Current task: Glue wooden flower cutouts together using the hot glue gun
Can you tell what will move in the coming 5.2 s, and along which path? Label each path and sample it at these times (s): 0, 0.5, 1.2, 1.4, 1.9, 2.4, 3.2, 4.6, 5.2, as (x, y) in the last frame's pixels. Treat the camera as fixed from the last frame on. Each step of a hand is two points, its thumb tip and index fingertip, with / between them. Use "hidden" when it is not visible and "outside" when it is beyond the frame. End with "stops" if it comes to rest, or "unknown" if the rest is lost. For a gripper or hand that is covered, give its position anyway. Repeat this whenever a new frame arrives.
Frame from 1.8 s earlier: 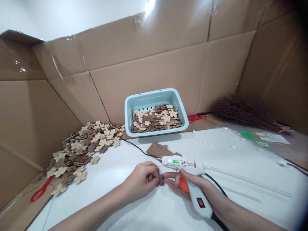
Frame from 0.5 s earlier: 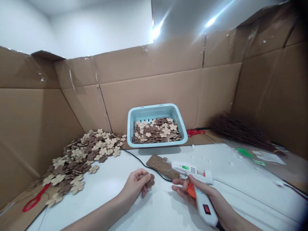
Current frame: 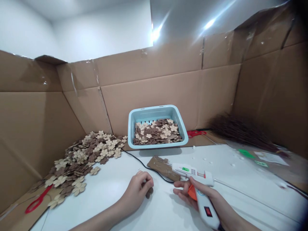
white hot glue gun: (198, 184) (198, 182) (198, 181) (198, 182) (199, 182) (198, 182) (198, 182) (205, 177) (205, 178)
brown wooden flower cutout: (149, 191) (147, 176) (115, 196) (115, 196) (111, 198) (122, 196) (126, 194) (91, 124) hidden
left hand: (153, 178)/(151, 185) (133, 153)/(134, 162) (121, 171)/(122, 182) (118, 185)/(125, 183) (115, 200)/(120, 194) (134, 162)/(133, 166) (119, 201)/(129, 193) (93, 126)/(87, 120) (138, 123)/(139, 123)
right hand: (187, 176)/(186, 191) (188, 176)/(187, 191) (187, 175)/(188, 190) (187, 176)/(188, 191) (187, 176)/(188, 189) (186, 176)/(187, 189) (186, 175)/(187, 188) (193, 170)/(193, 183) (194, 171)/(192, 186)

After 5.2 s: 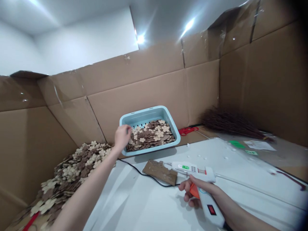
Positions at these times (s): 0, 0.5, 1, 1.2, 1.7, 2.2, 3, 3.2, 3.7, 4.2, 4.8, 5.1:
white hot glue gun: (199, 179) (199, 179) (198, 179) (198, 179) (200, 183) (195, 190) (195, 190) (196, 191) (200, 192) (201, 181) stops
brown wooden flower cutout: hidden hidden (137, 139) (134, 146) (155, 181) (159, 182) (160, 184) (159, 183) (158, 182) (157, 195) stops
left hand: (129, 130)/(131, 129) (149, 133)/(148, 130) (139, 132)/(140, 136) (137, 140)/(136, 148) (158, 177)/(160, 177) (159, 176)/(158, 181) (158, 177)/(159, 179) (159, 178)/(160, 181) (157, 180)/(158, 188) (139, 152)/(141, 154) (143, 139)/(145, 140) (149, 166)/(149, 165)
right hand: (187, 173)/(187, 190) (187, 174)/(188, 192) (188, 175)/(188, 191) (188, 173)/(187, 189) (189, 178)/(189, 197) (185, 189)/(186, 206) (184, 190)/(186, 207) (184, 191)/(187, 207) (189, 195)/(192, 210) (190, 179)/(190, 195) stops

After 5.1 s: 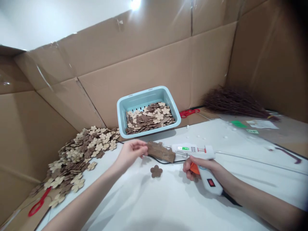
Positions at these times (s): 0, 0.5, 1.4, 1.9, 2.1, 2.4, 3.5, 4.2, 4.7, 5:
white hot glue gun: (198, 158) (197, 162) (196, 163) (193, 163) (187, 163) (183, 167) (187, 166) (193, 162) (191, 167) (191, 167)
brown wooden flower cutout: (156, 171) (156, 171) (156, 171) (158, 174) (158, 173) (159, 174) (161, 178) (156, 173) (159, 177) (160, 179)
brown wooden flower cutout: (146, 148) (146, 161) (156, 170) (158, 172) (158, 172) (159, 172) (160, 177) (156, 171) (160, 175) (160, 177)
left hand: (148, 147)/(148, 146) (146, 160)/(144, 161) (157, 169)/(155, 167) (157, 168)/(152, 168) (158, 167)/(153, 169) (159, 168)/(155, 169) (160, 177)/(161, 169) (157, 169)/(155, 165) (161, 171)/(159, 168) (160, 171)/(160, 169)
right hand: (188, 155)/(186, 169) (188, 160)/(187, 175) (185, 161)/(185, 176) (182, 161)/(182, 176) (178, 160)/(178, 175) (174, 163)/(174, 178) (177, 162)/(178, 177) (181, 157)/(181, 171) (180, 161)/(181, 181) (180, 163)/(181, 182)

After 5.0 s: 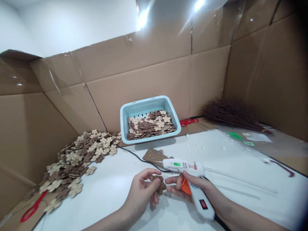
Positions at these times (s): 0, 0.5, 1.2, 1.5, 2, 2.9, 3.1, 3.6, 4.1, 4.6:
white hot glue gun: (191, 175) (191, 174) (193, 170) (194, 168) (195, 167) (198, 165) (200, 165) (193, 175) stops
brown wooden flower cutout: (161, 185) (161, 187) (149, 172) (129, 154) hidden hidden hidden hidden hidden hidden
brown wooden flower cutout: (160, 184) (161, 186) (149, 172) (129, 153) hidden hidden hidden hidden hidden hidden
brown wooden flower cutout: hidden hidden hidden hidden hidden hidden (142, 136) (152, 168) (155, 170) (156, 169)
left hand: (161, 177)/(160, 176) (162, 179)/(157, 180) (151, 166)/(141, 163) (130, 149)/(121, 150) (89, 133)/(86, 131) (145, 123)/(145, 123) (143, 132)/(143, 131) (153, 164)/(157, 167) (155, 165)/(157, 167) (156, 167)/(158, 166)
right hand: (181, 170)/(181, 189) (180, 169)/(182, 190) (184, 163)/(183, 179) (185, 164)/(184, 177) (184, 162)/(183, 174) (188, 159)/(187, 173) (190, 159)/(187, 173) (184, 173)/(184, 190) (181, 176)/(185, 196) (181, 175)/(188, 197)

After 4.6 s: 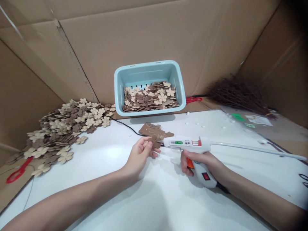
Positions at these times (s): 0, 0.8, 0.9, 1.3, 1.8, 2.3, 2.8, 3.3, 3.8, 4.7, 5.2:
white hot glue gun: (193, 151) (193, 152) (193, 152) (193, 153) (198, 151) (210, 141) (209, 141) (206, 141) (206, 142) (179, 141) (177, 143)
brown wooden flower cutout: (154, 143) (155, 144) (155, 144) (154, 143) (152, 142) (152, 155) stops
brown wooden flower cutout: hidden hidden hidden hidden hidden hidden hidden hidden (134, 106) (151, 153) (150, 153)
left hand: (154, 141)/(155, 140) (154, 141)/(155, 141) (153, 141)/(154, 141) (154, 141)/(154, 142) (151, 140)/(151, 145) (138, 119)/(140, 121) (137, 105)/(135, 104) (134, 110)/(135, 109) (134, 104)/(136, 103) (153, 150)/(147, 151) (152, 148)/(144, 149)
right hand: (181, 150)/(185, 169) (182, 151)/(190, 171) (182, 151)/(190, 172) (181, 152)/(188, 172) (186, 150)/(192, 172) (201, 136)/(201, 155) (200, 136)/(199, 154) (196, 137)/(196, 154) (196, 137)/(196, 154) (170, 136)/(163, 146) (168, 138)/(161, 150)

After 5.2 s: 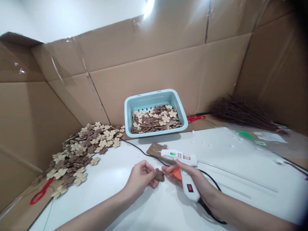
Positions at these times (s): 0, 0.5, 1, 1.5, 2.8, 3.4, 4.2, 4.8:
white hot glue gun: (183, 164) (183, 166) (183, 166) (183, 167) (188, 165) (197, 156) (196, 158) (195, 159)
brown wooden flower cutout: (159, 176) (159, 177) (160, 177) (161, 176) (158, 179) (153, 171) (152, 173) (153, 174)
brown wooden flower cutout: (159, 175) (159, 176) (159, 176) (160, 175) (157, 178) (153, 170) (152, 172) (153, 173)
left hand: (160, 169)/(153, 170) (159, 175)/(155, 175) (157, 176)/(156, 176) (156, 176)/(160, 180) (156, 175)/(156, 178) (154, 168)/(150, 169) (155, 169)/(148, 168) (155, 169)/(148, 166)
right hand: (175, 159)/(169, 171) (175, 160)/(169, 174) (174, 160)/(168, 174) (174, 161)/(169, 174) (177, 159)/(177, 172) (185, 152)/(185, 164) (184, 155)/(184, 166) (183, 156)/(183, 167)

